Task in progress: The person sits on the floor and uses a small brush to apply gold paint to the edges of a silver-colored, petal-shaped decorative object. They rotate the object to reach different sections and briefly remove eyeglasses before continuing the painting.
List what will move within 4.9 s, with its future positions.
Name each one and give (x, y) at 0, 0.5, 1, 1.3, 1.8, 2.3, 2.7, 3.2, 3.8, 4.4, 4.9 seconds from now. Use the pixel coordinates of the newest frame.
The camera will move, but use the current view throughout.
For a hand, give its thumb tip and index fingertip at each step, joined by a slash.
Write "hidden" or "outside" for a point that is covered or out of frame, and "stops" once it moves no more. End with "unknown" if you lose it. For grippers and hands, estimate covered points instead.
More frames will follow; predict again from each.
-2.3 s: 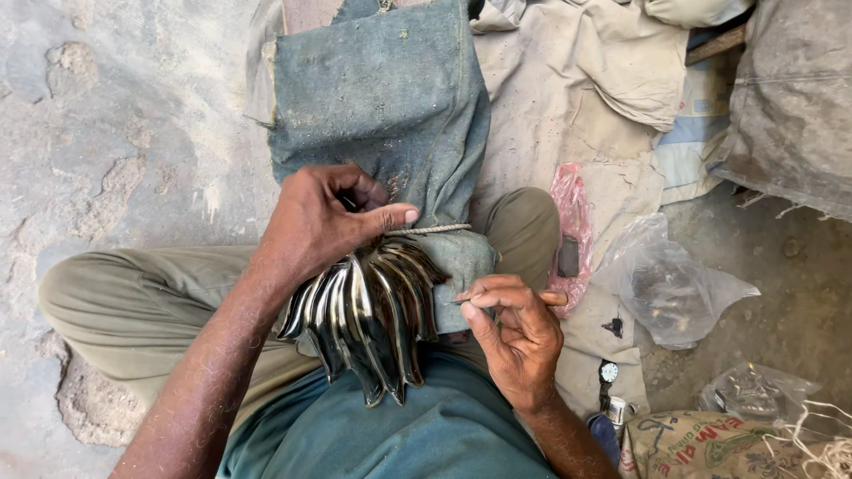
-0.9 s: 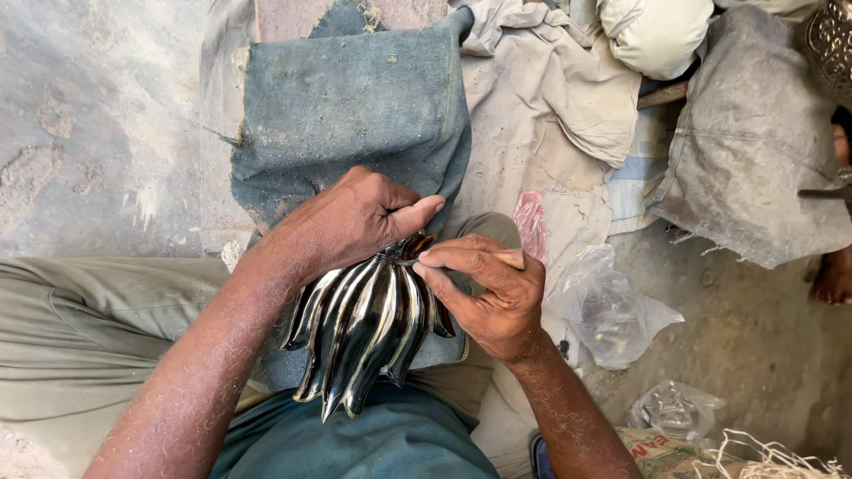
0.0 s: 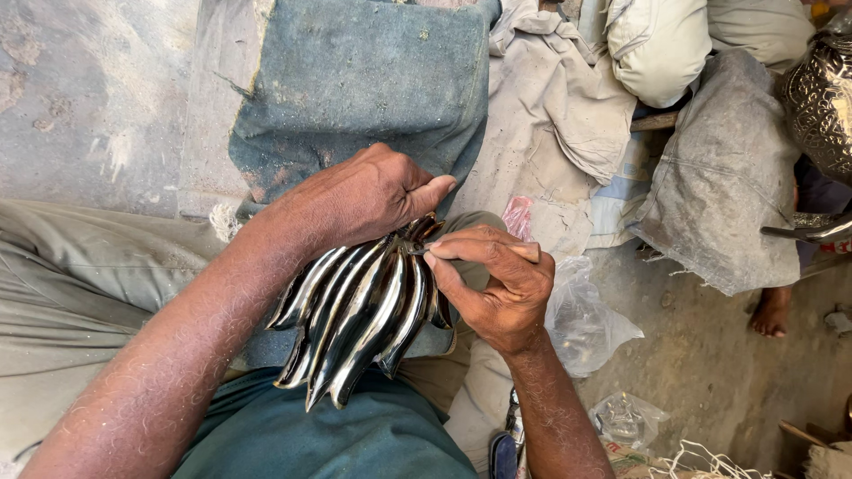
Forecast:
shiny silver petal-shaped ornament: (359, 309) (356, 310) (358, 305) (359, 307) (355, 306) (364, 302) (365, 299) (363, 300) (369, 296) stops
small thin brush with wooden handle: (473, 250) (477, 281) (475, 295) (474, 293) (471, 299) (481, 333) (474, 322) (469, 320) (466, 338) (456, 356) (451, 368)
left hand: (452, 187)/(409, 215) (448, 183)/(406, 210) (446, 182)/(409, 208) (445, 181)/(409, 209) (443, 179)/(406, 204) (443, 173)/(411, 196) (443, 172)/(413, 195) (441, 172)/(413, 193) (439, 163)/(407, 185) (438, 157)/(408, 180) (438, 155)/(408, 176)
right hand: (432, 257)/(441, 247) (434, 283)/(443, 272) (431, 288)/(438, 278) (430, 285)/(437, 276) (430, 293)/(437, 288) (433, 317)/(448, 306) (435, 305)/(447, 296) (430, 307)/(440, 298) (426, 322)/(437, 316) (417, 337)/(427, 331) (411, 348)/(418, 347)

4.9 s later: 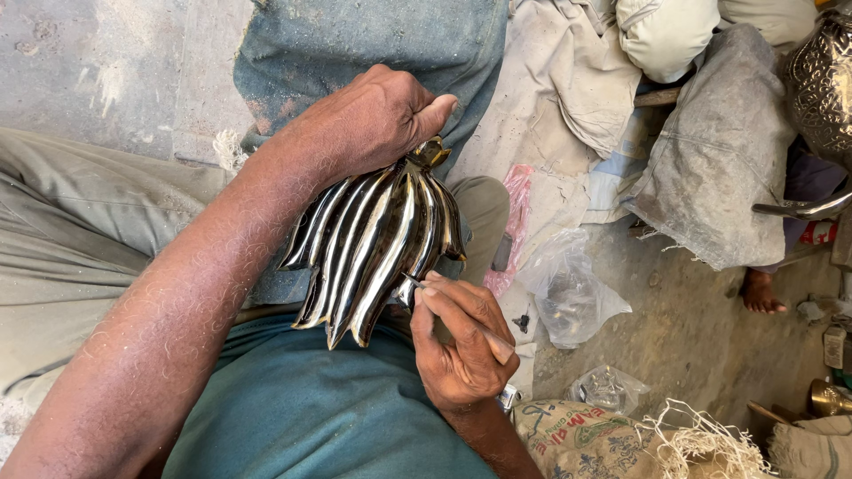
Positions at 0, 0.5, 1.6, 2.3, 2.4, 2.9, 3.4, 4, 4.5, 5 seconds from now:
small thin brush with wooden handle: (458, 313) (451, 332) (484, 185) (482, 190) (482, 192) (482, 212) (478, 232) (474, 250) (471, 255) (465, 274)
left hand: (454, 102)/(419, 128) (454, 104)/(419, 135) (459, 116)/(424, 146) (458, 111)/(420, 148) (457, 113)/(417, 149) (454, 112)/(415, 144) (451, 112)/(414, 140) (452, 110)/(412, 137) stops
right hand: (417, 295)/(427, 289) (404, 314)/(416, 304) (435, 191)/(445, 178) (438, 198)/(444, 183) (438, 202)/(444, 187) (436, 214)/(446, 198) (436, 230)/(445, 217) (431, 236)/(446, 223) (428, 244)/(443, 230) (423, 260)/(437, 250)

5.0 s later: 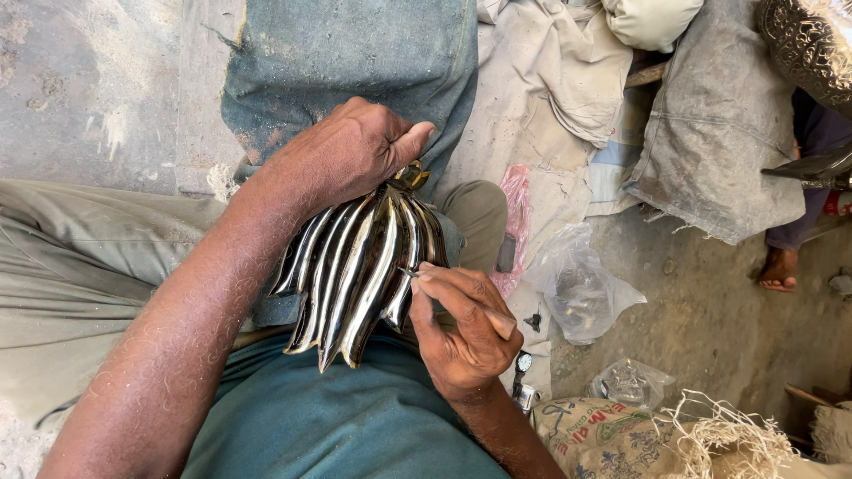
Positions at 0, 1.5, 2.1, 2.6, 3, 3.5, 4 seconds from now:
small thin brush with wooden handle: (457, 297) (461, 317) (454, 335) (451, 345) (485, 262) (458, 184) (447, 166)
left hand: (431, 129)/(393, 159) (412, 114)/(371, 155) (411, 109)/(368, 153) (409, 109)/(370, 156) (424, 159)/(409, 154) (413, 165)/(421, 158) (415, 153)/(419, 165)
right hand: (415, 285)/(426, 276) (418, 303)/(430, 295) (406, 323)/(419, 314) (408, 335)/(419, 323) (440, 260)/(453, 248) (413, 201)/(417, 185) (407, 184)/(408, 166)

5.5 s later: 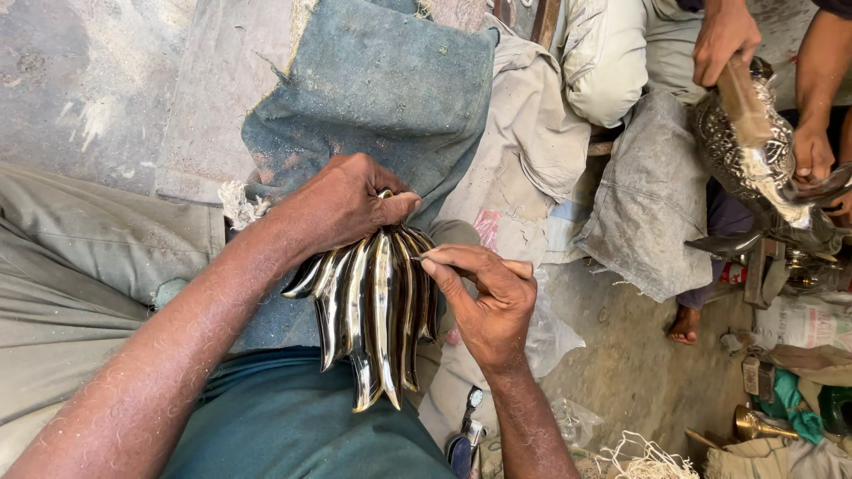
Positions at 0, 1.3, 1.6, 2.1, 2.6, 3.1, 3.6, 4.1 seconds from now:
small thin brush with wooden handle: (473, 263) (471, 282) (467, 297) (468, 312) (465, 330) (463, 345) (459, 358) (458, 372)
left hand: (415, 204)/(403, 199) (415, 203)/(400, 196) (414, 204)/(399, 194) (415, 201)/(399, 191) (413, 197)/(398, 191) (411, 193)/(397, 187) stops
right hand: (429, 267)/(436, 253) (428, 283)/(430, 274) (426, 295)/(429, 288) (425, 311)/(428, 301) (420, 328)/(424, 320) (418, 342)/(422, 336) (414, 358)/(422, 352) (416, 377)/(424, 369)

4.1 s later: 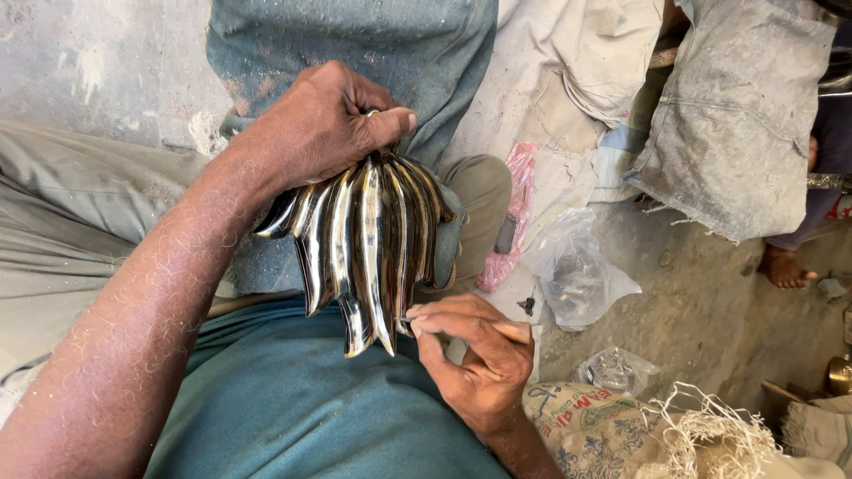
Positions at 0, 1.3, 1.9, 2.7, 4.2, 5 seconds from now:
shiny silver petal-shaped ornament: (362, 234) (344, 239) stops
small thin brush with wooden handle: (466, 326) (463, 181) (463, 201) (457, 238) (450, 277) (447, 286)
left hand: (404, 120)/(393, 116) (412, 130)/(406, 130) (409, 127)/(402, 132) (409, 132)/(404, 127) (407, 128)/(402, 123) (406, 127)/(400, 118)
right hand: (419, 329)/(425, 321) (412, 189)/(423, 167) (417, 206)/(425, 194) (412, 228)/(421, 213) (407, 263)/(420, 253) (402, 273)/(410, 268)

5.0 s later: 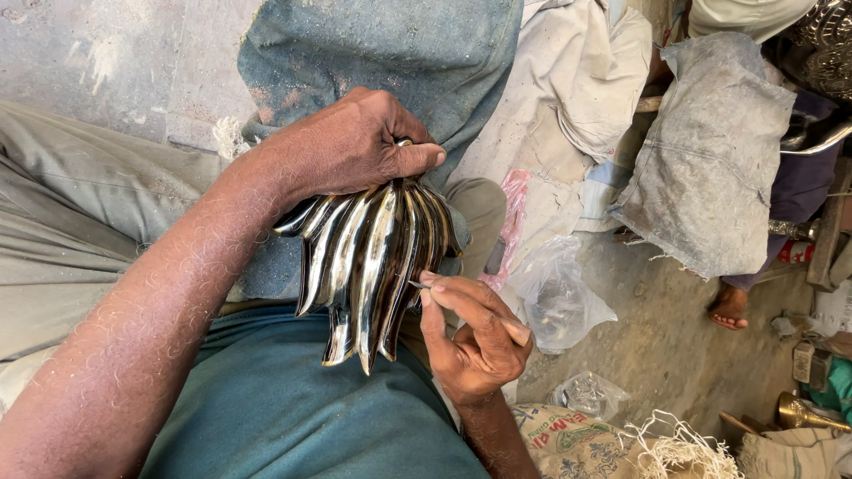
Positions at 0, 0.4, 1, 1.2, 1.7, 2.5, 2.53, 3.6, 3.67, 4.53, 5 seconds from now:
shiny silver petal-shaped ornament: (371, 255) (370, 254) (369, 246) (369, 248) (368, 247) (367, 251) (367, 251) (371, 247) (371, 247) (404, 195) (410, 157)
small thin brush with wooden handle: (470, 309) (465, 318) (464, 323) (463, 320) (464, 320) (454, 331) (455, 331) (454, 335) (453, 337) (487, 307) hidden
left hand: (439, 156)/(430, 146) (437, 154)/(429, 146) (433, 151)/(422, 150) (434, 152)/(425, 146) (433, 152)/(418, 152) (440, 153)/(418, 162) (439, 153)/(416, 163) (445, 151)/(415, 164) (444, 152)/(414, 164) (466, 104)/(442, 89) (508, 237)/(526, 190)
right hand: (426, 293)/(437, 289) (418, 305)/(431, 299) (422, 312)/(439, 306) (422, 307)/(438, 301) (422, 311)/(436, 304) (416, 324)/(428, 321) (416, 324)/(429, 322) (411, 337)/(427, 331) (410, 339)/(425, 333) (463, 307)/(476, 281) (463, 304)/(477, 268)

